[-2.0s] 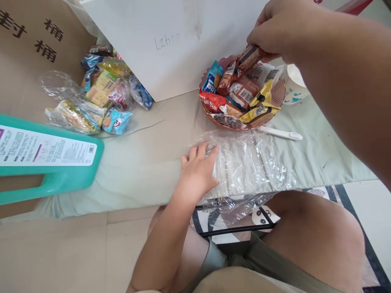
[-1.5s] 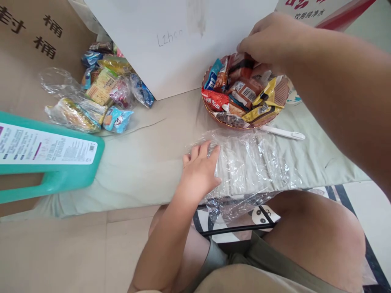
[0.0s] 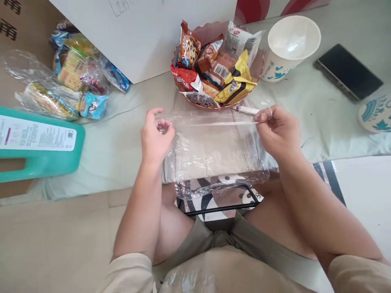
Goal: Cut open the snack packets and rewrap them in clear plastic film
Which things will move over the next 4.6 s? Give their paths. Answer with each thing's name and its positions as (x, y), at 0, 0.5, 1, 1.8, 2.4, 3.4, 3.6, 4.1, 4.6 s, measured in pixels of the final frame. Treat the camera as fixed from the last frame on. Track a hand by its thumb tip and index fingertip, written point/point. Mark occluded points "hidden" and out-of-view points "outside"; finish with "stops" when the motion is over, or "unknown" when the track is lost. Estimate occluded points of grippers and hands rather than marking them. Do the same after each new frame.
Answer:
clear plastic film: (217, 155) (225, 141) (200, 133) (200, 144) (205, 138) (203, 138) (201, 136) (192, 136) (196, 144)
left hand: (172, 128)/(163, 111) (178, 129)/(173, 130) (173, 126)/(171, 126) (166, 128)/(158, 131) (165, 129)/(164, 130) (175, 130)/(171, 127) (175, 134)/(170, 125) (169, 129)/(165, 121) (168, 142)/(163, 117)
right hand: (257, 123)/(259, 124) (251, 141)/(272, 116) (237, 127)/(241, 128) (247, 121)/(254, 119) (267, 120)/(268, 119) unknown

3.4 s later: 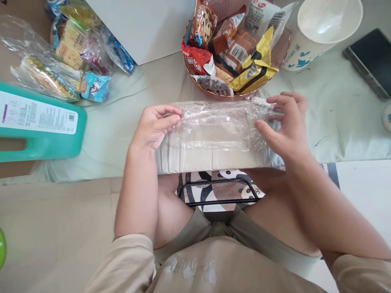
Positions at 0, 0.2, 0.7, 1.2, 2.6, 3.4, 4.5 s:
clear plastic film: (220, 126) (215, 124) (206, 123) (211, 132) (213, 141) (220, 124) (213, 128)
left hand: (183, 118)/(179, 114) (182, 123)/(177, 112) (175, 117)/(172, 108) (174, 130)/(171, 103) (187, 130)/(185, 104) (192, 105)/(205, 105) (195, 140)/(188, 111)

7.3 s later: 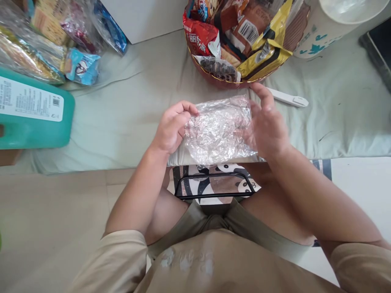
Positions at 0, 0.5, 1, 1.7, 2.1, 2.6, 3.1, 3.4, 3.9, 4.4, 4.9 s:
clear plastic film: (220, 130) (213, 124) (220, 149) (216, 131) (218, 123) (220, 119) (219, 133) (224, 135) (227, 135) (225, 127) (226, 128)
left hand: (191, 112)/(195, 114) (199, 119)/(185, 90) (211, 149)/(216, 114) (200, 129)/(191, 96) (185, 105)/(208, 107) (207, 122)/(211, 121) (203, 120)/(201, 118) (204, 124)/(203, 127) (203, 131)/(206, 126) (195, 126)/(181, 112) (204, 135)/(202, 129)
right hand: (253, 106)/(249, 88) (235, 123)/(246, 94) (224, 137)/(236, 141) (232, 123)/(238, 128) (229, 129)/(238, 133) (231, 125)/(232, 123) (244, 130)/(238, 112) (249, 119)/(246, 121) (247, 119)/(248, 126) (241, 115)/(250, 122) (239, 114)/(249, 120)

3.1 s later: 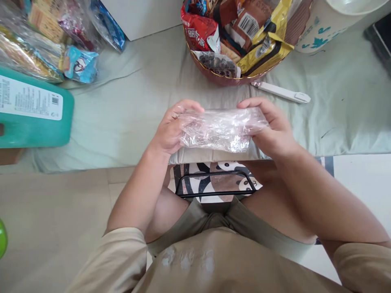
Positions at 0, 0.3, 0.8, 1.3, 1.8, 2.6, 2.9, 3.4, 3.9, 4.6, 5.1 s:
clear plastic film: (219, 130) (223, 132) (226, 132) (224, 124) (225, 125) (226, 127) (226, 128) (226, 132) (224, 132) (217, 133) (215, 134)
left hand: (202, 117)/(200, 115) (203, 121)/(202, 124) (202, 128)/(205, 123) (194, 124)/(180, 109) (203, 133)/(201, 126) (199, 120)/(196, 124) (187, 116)/(187, 116) (210, 140)/(210, 144) (208, 144)/(213, 141) (207, 139)/(206, 141) (196, 142)/(194, 145)
right hand: (244, 126)/(238, 109) (249, 115)/(246, 118) (247, 115)/(248, 122) (241, 111)/(250, 118) (239, 111)/(249, 117) (234, 112)/(245, 118) (238, 112)/(247, 118) (248, 125)/(239, 128) (239, 138)/(234, 135) (226, 133)/(222, 136) (231, 139)/(225, 142)

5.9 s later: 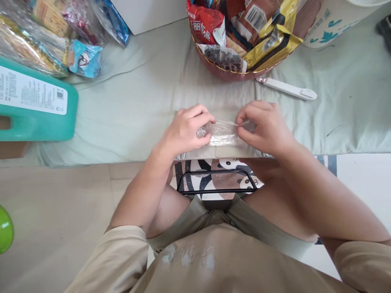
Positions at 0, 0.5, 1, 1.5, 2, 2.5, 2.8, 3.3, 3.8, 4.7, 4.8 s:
clear plastic film: (224, 133) (231, 107) (231, 123) (227, 137) (231, 147) (225, 142) (225, 144) (223, 139) (228, 137) (243, 111) (244, 117)
left hand: (207, 131)/(213, 124) (227, 116)/(221, 118) (234, 109)/(219, 127) (238, 108)/(228, 122) (235, 117)/(227, 128) (233, 114)/(223, 127) (232, 119)/(225, 130) (226, 113)/(220, 125) (230, 110)/(216, 125) (236, 114)/(229, 120) (235, 112)/(227, 117)
right hand: (240, 129)/(237, 127) (252, 108)/(254, 90) (242, 112)/(248, 101) (243, 121)/(242, 110) (246, 104)/(248, 108) (238, 122)/(237, 113) (233, 127)/(238, 121) (242, 118)/(245, 106) (244, 110)/(241, 107) (243, 110)/(244, 112) (252, 108)/(247, 112)

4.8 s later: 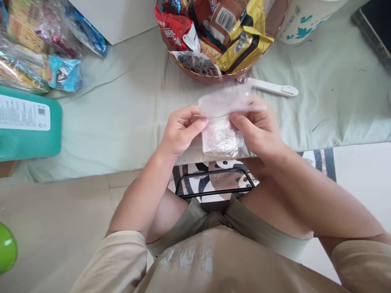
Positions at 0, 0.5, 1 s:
left hand: (212, 118)/(209, 122) (211, 118)/(209, 111) (220, 128)/(212, 118)
right hand: (225, 114)/(225, 117) (216, 124)/(221, 118) (211, 136)/(215, 128)

